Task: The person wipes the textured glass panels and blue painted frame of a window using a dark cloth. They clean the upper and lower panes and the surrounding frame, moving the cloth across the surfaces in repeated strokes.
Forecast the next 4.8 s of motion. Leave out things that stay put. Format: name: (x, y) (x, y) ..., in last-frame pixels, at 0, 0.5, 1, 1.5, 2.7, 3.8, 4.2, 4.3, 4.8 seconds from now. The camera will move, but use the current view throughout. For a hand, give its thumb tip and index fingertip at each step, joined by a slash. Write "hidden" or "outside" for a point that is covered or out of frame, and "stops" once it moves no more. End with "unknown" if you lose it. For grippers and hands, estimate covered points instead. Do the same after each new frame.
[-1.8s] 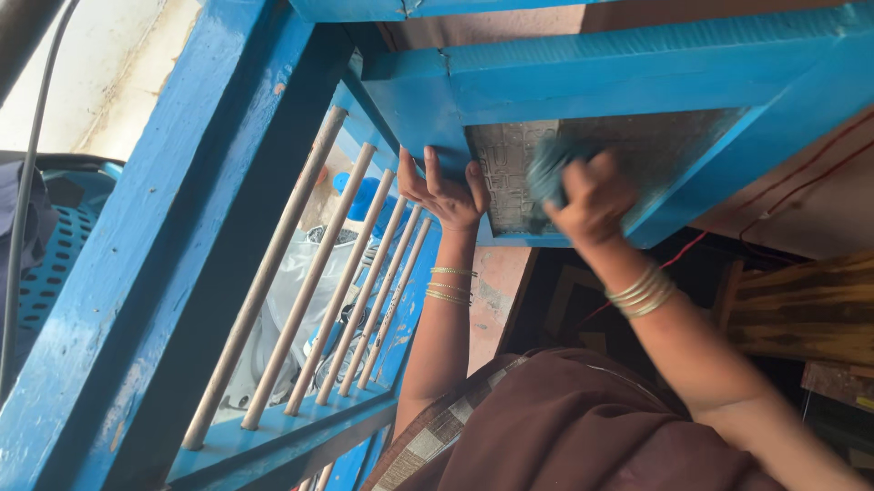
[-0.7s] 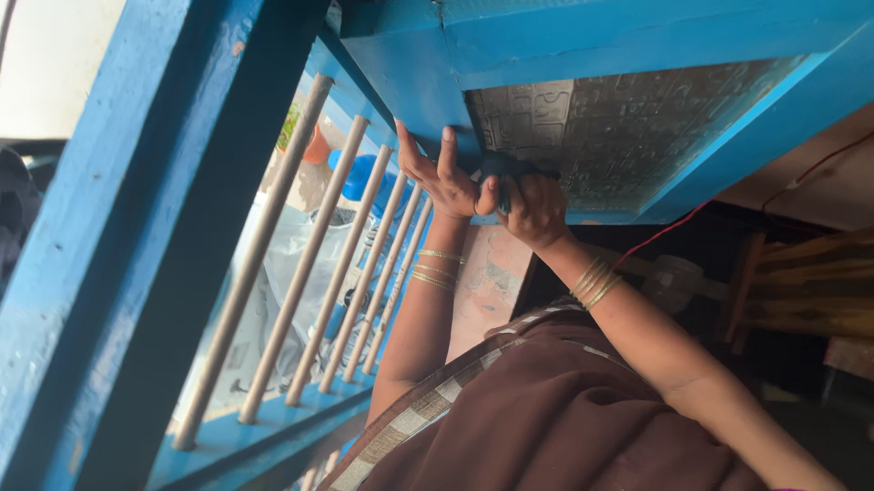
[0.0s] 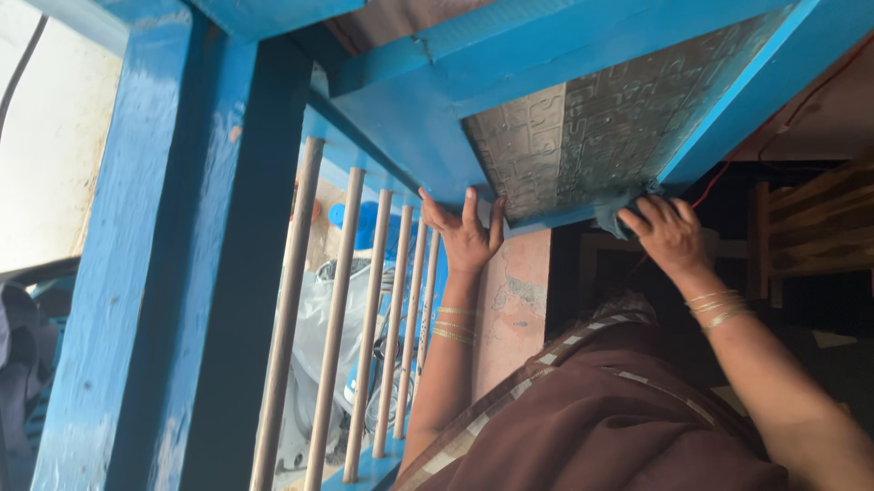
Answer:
dark blue-grey cloth: (625, 211) (547, 228) (532, 232) (649, 211) (703, 151) (803, 108) outside outside (500, 53)
right hand: (628, 224)/(611, 211) (570, 237)/(551, 227) (553, 241)/(540, 230) (670, 220)/(673, 199) (664, 155)/(756, 119) (785, 115)/(846, 85) (635, 22)/outside (502, 80)/outside (494, 132)/(502, 82)

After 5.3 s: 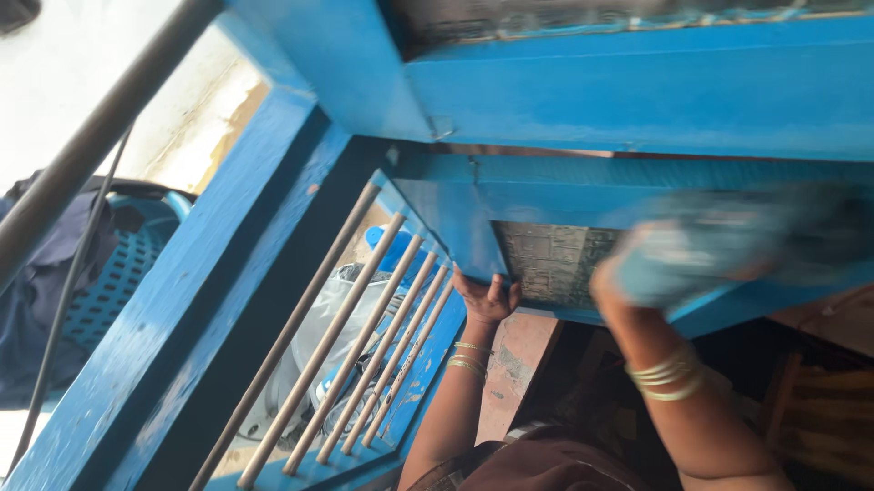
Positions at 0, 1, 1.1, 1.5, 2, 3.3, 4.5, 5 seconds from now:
dark blue-grey cloth: (717, 243) (450, 269) (457, 287) (477, 316) (497, 391) (578, 247) (588, 325) (661, 281)
left hand: (516, 280)/(496, 273) (445, 357)/(440, 335) (434, 366)/(430, 345) (418, 392)/(411, 370) (459, 386)/(462, 368) (582, 263)/(576, 233) (582, 323)/(590, 314) (652, 260)/(662, 243)
right hand: (659, 228)/(704, 207) (464, 284)/(434, 274) (472, 295)/(441, 286) (496, 333)/(481, 314) (513, 383)/(517, 366) (581, 263)/(604, 235) (612, 328)/(620, 323) (701, 267)/(733, 260)

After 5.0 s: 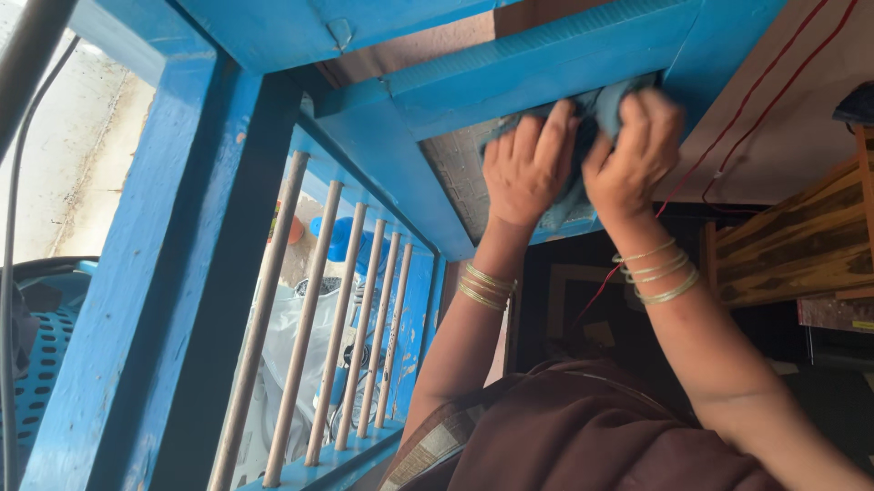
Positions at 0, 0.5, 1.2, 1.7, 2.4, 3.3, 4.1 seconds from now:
dark blue-grey cloth: (580, 143) (578, 219) (554, 157) (496, 174) (500, 253) (552, 231) (545, 188)
left hand: (567, 129)/(569, 107) (558, 225)/(569, 206) (527, 165)/(514, 142) (521, 183)/(487, 168) (524, 269)/(503, 245) (544, 229)/(544, 208) (519, 204)/(522, 190)
right hand: (607, 118)/(628, 100) (591, 223)/(595, 201) (609, 137)/(637, 111) (530, 171)/(566, 134) (544, 244)/(521, 233) (564, 219)/(584, 205) (549, 204)/(546, 188)

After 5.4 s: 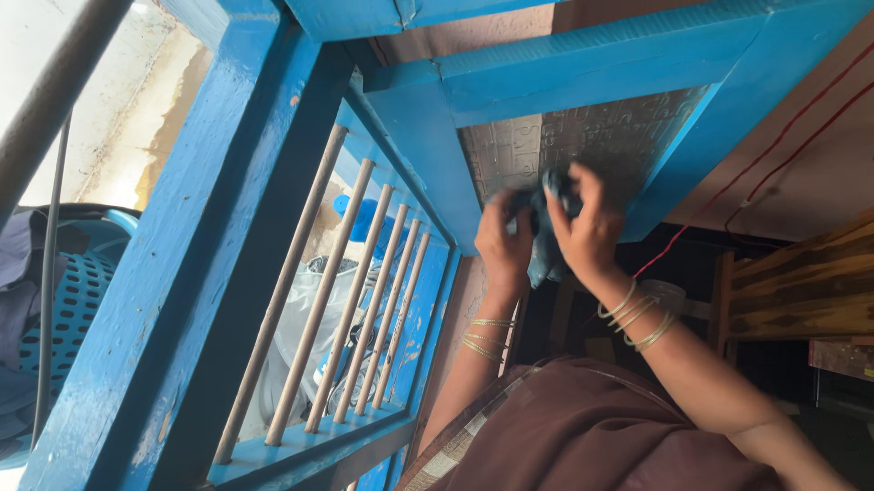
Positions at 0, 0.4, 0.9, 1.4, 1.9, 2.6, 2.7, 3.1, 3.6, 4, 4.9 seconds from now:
dark blue-grey cloth: (542, 221) (540, 214) (538, 217) (569, 188) (586, 209) (604, 213) (629, 186) (617, 220) (666, 169) (636, 190) (636, 192)
left hand: (525, 208)/(514, 194) (524, 196)/(522, 194) (517, 186)/(520, 181) (544, 184)/(531, 174) (573, 195)/(557, 180) (588, 197)/(585, 178) (597, 192)/(584, 172) (603, 201)/(614, 182) (653, 175)/(693, 134) (617, 168)/(619, 152) (614, 172)/(610, 159)
right hand: (550, 194)/(571, 177) (555, 195)/(569, 189) (551, 191)/(564, 190) (596, 164)/(615, 170) (610, 171)/(623, 166) (636, 175)/(649, 173) (668, 135)/(685, 139) (638, 190)/(646, 185) (690, 152)/(702, 138) (661, 164)/(675, 137) (675, 144)/(686, 138)

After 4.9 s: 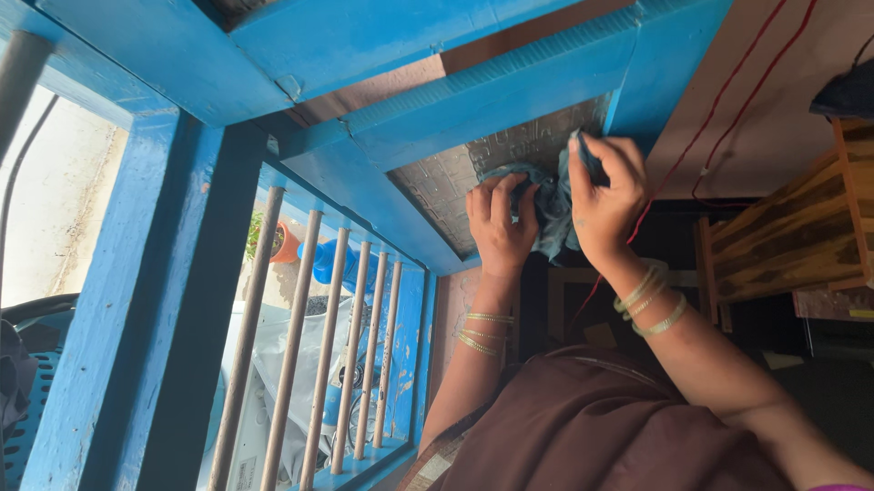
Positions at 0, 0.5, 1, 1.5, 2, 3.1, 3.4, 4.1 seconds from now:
right hand: (573, 152)/(581, 145) (573, 154)/(584, 148) (565, 146)/(570, 127) (579, 122)/(592, 119) (581, 119)/(593, 126) (574, 122)/(588, 130) (568, 126)/(581, 132) (568, 116)/(581, 126)

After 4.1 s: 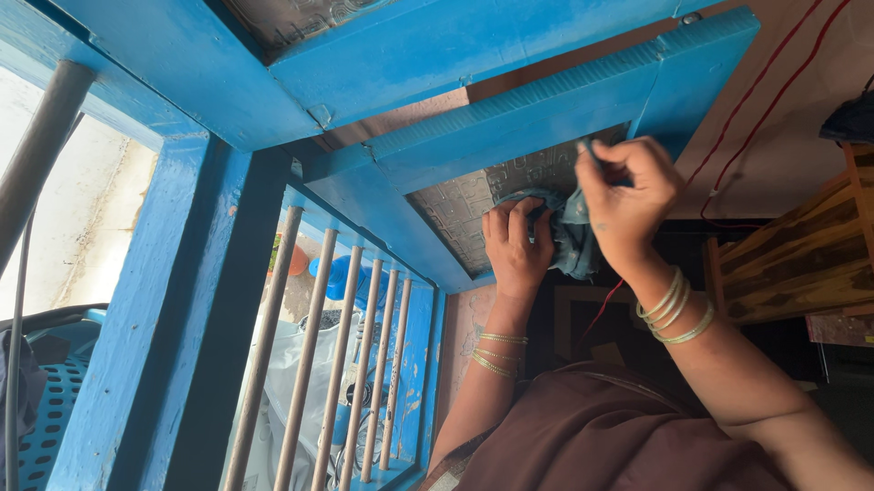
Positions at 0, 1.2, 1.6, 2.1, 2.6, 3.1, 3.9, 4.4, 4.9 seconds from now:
dark blue-grey cloth: (568, 225) (557, 192) (532, 211) (512, 203) (507, 213) (508, 206) (506, 220) (481, 195) (543, 228)
left hand: (541, 214)/(534, 201) (528, 222)/(517, 209) (511, 229)/(495, 219) (499, 233)/(486, 222) (497, 235)/(485, 227) (496, 236)/(485, 226) (455, 245)/(440, 247) (497, 222)/(448, 188) (544, 253)/(540, 219)
right hand: (587, 144)/(600, 154) (540, 195)/(567, 156) (517, 200)/(524, 164) (494, 213)/(495, 180) (493, 215)/(495, 182) (488, 218)/(492, 183) (519, 186)/(541, 161) (502, 195)/(512, 171) (546, 234)/(564, 220)

